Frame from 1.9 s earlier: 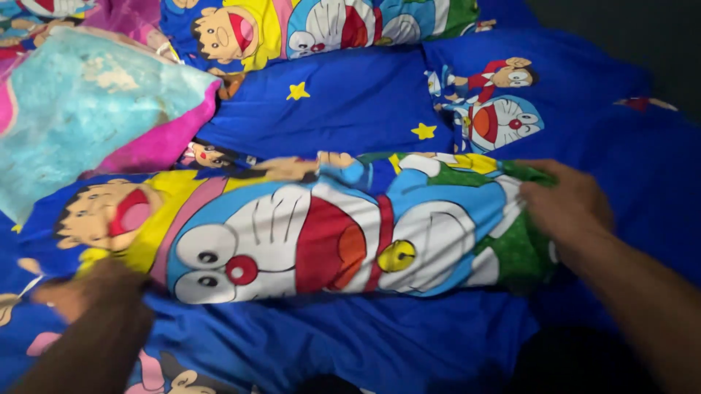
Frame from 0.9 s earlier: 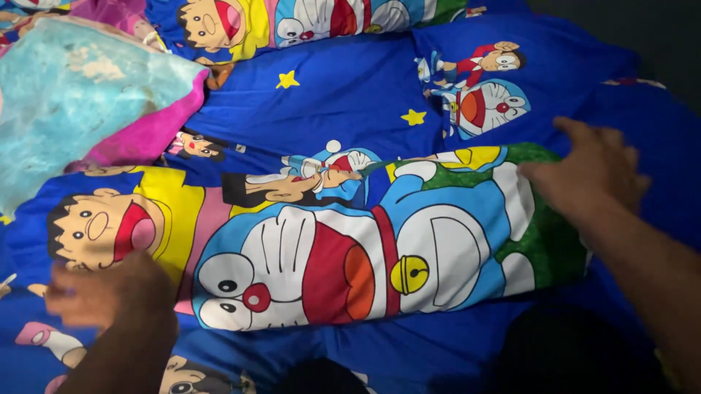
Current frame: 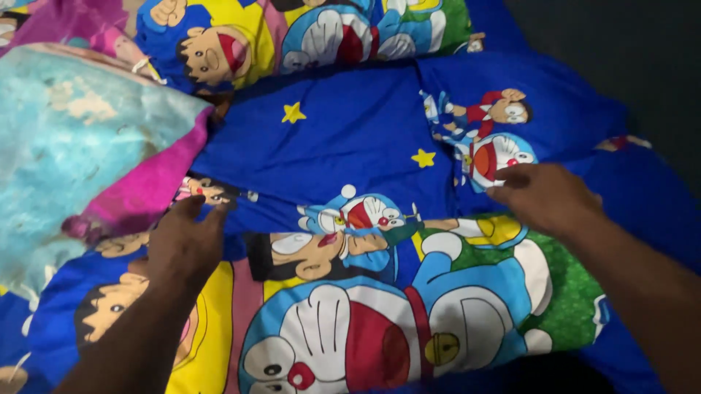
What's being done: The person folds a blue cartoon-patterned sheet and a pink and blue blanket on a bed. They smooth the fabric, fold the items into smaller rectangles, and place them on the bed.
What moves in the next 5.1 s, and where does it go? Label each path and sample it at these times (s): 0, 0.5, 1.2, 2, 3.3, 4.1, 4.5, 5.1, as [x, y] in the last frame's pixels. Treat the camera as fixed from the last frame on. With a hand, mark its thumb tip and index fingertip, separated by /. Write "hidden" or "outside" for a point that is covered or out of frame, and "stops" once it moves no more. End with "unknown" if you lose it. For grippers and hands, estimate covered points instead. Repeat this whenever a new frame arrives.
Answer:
Doraemon bolster pillow: [307, 35] [307, 35] [307, 35] [307, 35] [307, 35] [378, 40] [388, 20] [343, 40]
left hand: [219, 205]/[195, 196] [265, 131]/[248, 126] [343, 73]/[329, 65] [348, 82]/[334, 73] [355, 111]/[331, 115] [357, 85]/[350, 110] [352, 83]/[339, 115] [294, 76]/[290, 80]
right hand: [492, 192]/[506, 175] [472, 117]/[471, 104] [454, 100]/[453, 91] [436, 99]/[451, 97] [415, 98]/[410, 121] [424, 84]/[426, 78] [414, 49]/[415, 46] [406, 32]/[405, 31]

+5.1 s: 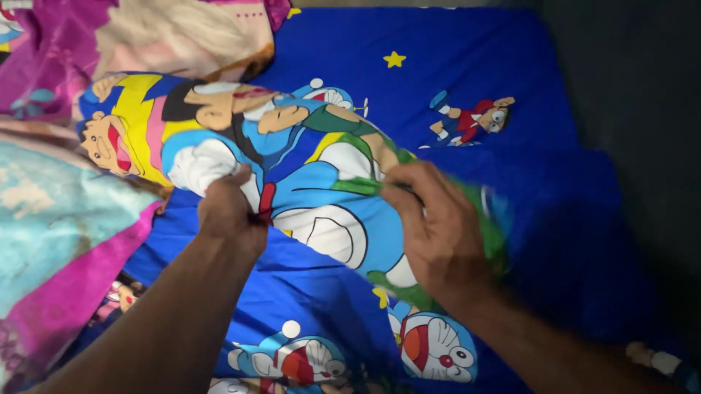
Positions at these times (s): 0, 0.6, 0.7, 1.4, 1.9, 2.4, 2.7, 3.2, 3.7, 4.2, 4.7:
Doraemon bolster pillow: [274, 387] [274, 387] [274, 387] [274, 387] [274, 387] [274, 387] [274, 387] [274, 387] [274, 387] outside outside
Doraemon bolster pillow: [285, 170] [164, 172] [182, 218] [246, 227] [247, 231] [281, 233] [288, 269] [220, 386] stops
left hand: [245, 168]/[248, 164] [196, 184]/[201, 190] [220, 210]/[224, 217] [289, 266]/[236, 254] [331, 269]/[299, 240] [347, 260]/[316, 228] [339, 262]/[314, 231] [333, 297]/[318, 266] [315, 345]/[312, 318] [247, 357]/[250, 344] [211, 306]/[207, 297]
right hand: [388, 190]/[388, 183] [363, 191]/[364, 186] [363, 226]/[365, 217] [439, 234]/[464, 217] [510, 191]/[520, 173] [483, 222]/[495, 189] [478, 256]/[507, 213] [484, 339]/[514, 299] [481, 364]/[520, 319] [473, 371]/[482, 341] [515, 339]/[497, 310]

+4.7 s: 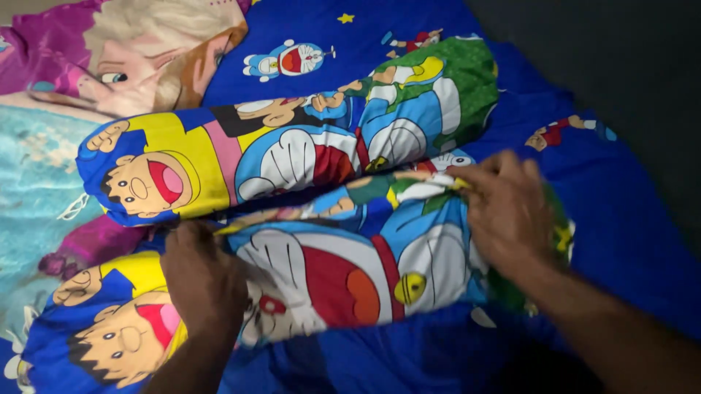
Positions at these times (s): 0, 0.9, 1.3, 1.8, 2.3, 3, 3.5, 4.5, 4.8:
Doraemon bolster pillow: [301, 274] [329, 221] [312, 228] [313, 235] [321, 241] [340, 264] [267, 277] stops
left hand: [215, 239]/[210, 232] [274, 269]/[221, 251] [301, 304]/[262, 245] [266, 277]/[245, 232] [264, 289]/[252, 265] [221, 271]/[193, 256] [216, 257]/[186, 238] [141, 155]/[112, 124] [111, 145]/[70, 108]
right hand: [469, 192]/[453, 177] [547, 190]/[555, 173] [516, 186]/[574, 143] [418, 229]/[422, 168] [442, 221]/[433, 195] [416, 228]/[414, 180] [382, 219]/[383, 185] [283, 142]/[270, 108] [271, 139]/[265, 113]

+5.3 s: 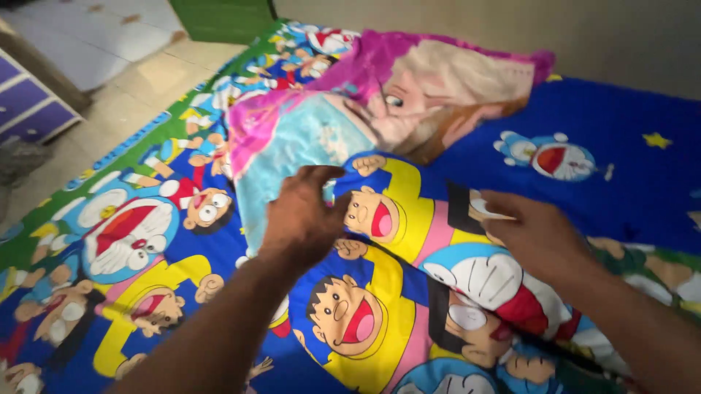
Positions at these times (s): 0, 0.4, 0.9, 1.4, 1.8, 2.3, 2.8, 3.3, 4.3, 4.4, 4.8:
pink and blue Elsa blanket: [329, 131] [329, 131] [329, 131] [329, 131] [288, 164] [292, 131] [303, 134] [303, 127] [319, 122] [282, 122] [300, 123]
left hand: [345, 204]/[336, 180] [312, 202]/[309, 177] [288, 232]/[293, 204] [286, 283]/[303, 243] [287, 228]/[291, 219] [273, 142]/[277, 151] [248, 102]/[254, 102] [250, 94]/[251, 102] [236, 96]/[238, 106] [233, 96]/[235, 106] [229, 75]/[233, 87]
right hand: [485, 227]/[486, 200] [441, 234]/[445, 207] [397, 232]/[412, 208] [361, 232]/[382, 212] [359, 239]/[379, 226] [352, 219]/[372, 201] [403, 245]/[409, 239] [310, 171]/[344, 155] [352, 58]/[348, 65] [364, 85]/[359, 88] [363, 171]/[349, 189]

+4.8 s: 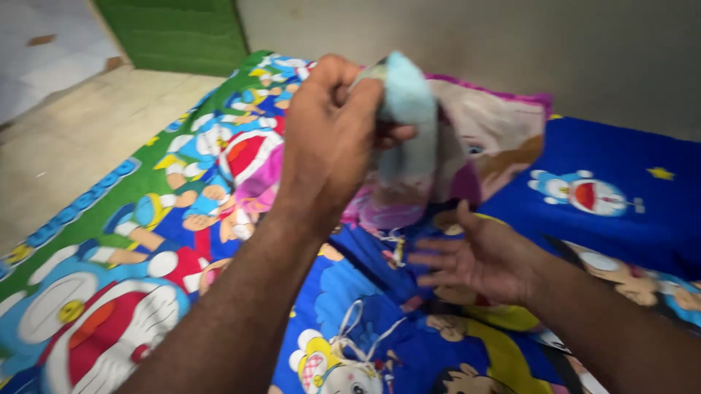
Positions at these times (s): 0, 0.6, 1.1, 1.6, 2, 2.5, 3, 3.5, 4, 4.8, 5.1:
pink and blue Elsa blanket: [411, 148] [450, 119] [385, 173] [418, 196] [418, 193] [438, 191] [418, 221] [392, 236] [384, 234] [371, 219] [370, 225]
left hand: [376, 77]/[375, 96] [419, 89]/[410, 110] [491, 194]/[472, 194] [443, 264]/[422, 224] [374, 263]/[352, 255] [301, 235]/[298, 209] [231, 232]/[201, 236] [220, 280]/[186, 273] [216, 301]/[201, 288] [237, 237]/[216, 231] [316, 198]/[310, 181]
right hand: [460, 204]/[428, 225] [565, 92]/[532, 90] [538, 177]/[492, 202] [518, 209]/[502, 208] [654, 153]/[612, 159] [656, 184]/[626, 196] [542, 280]/[526, 311] [499, 344]/[491, 364] outside [472, 254]/[486, 251] [461, 225]/[492, 222]

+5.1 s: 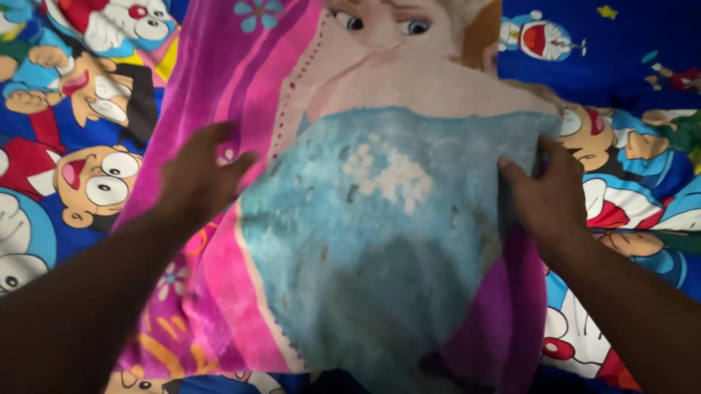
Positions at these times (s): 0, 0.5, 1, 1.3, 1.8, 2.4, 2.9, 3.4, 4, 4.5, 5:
pink and blue Elsa blanket: [356, 181] [367, 164] [364, 177] [358, 163] [368, 170] [363, 203] [366, 216] [370, 209] [350, 204] [351, 201] [376, 201]
left hand: [252, 158]/[226, 126] [324, 156]/[305, 142] [307, 198]/[296, 168] [316, 179]/[288, 151] [298, 178]/[297, 140] [271, 196]/[246, 171] [262, 164]/[227, 153] [219, 187]/[172, 163] [197, 198]/[185, 204] [172, 167]/[100, 134] [369, 172]/[358, 139]
right hand: [500, 155]/[535, 138] [501, 121]/[525, 91] [502, 179]/[497, 151] [504, 133]/[526, 119] [540, 104]/[530, 67] [519, 170]/[529, 141] [468, 183]/[480, 142] [472, 181]/[480, 139] [471, 176]/[478, 137] [483, 179]/[493, 141] [521, 210]/[523, 193]

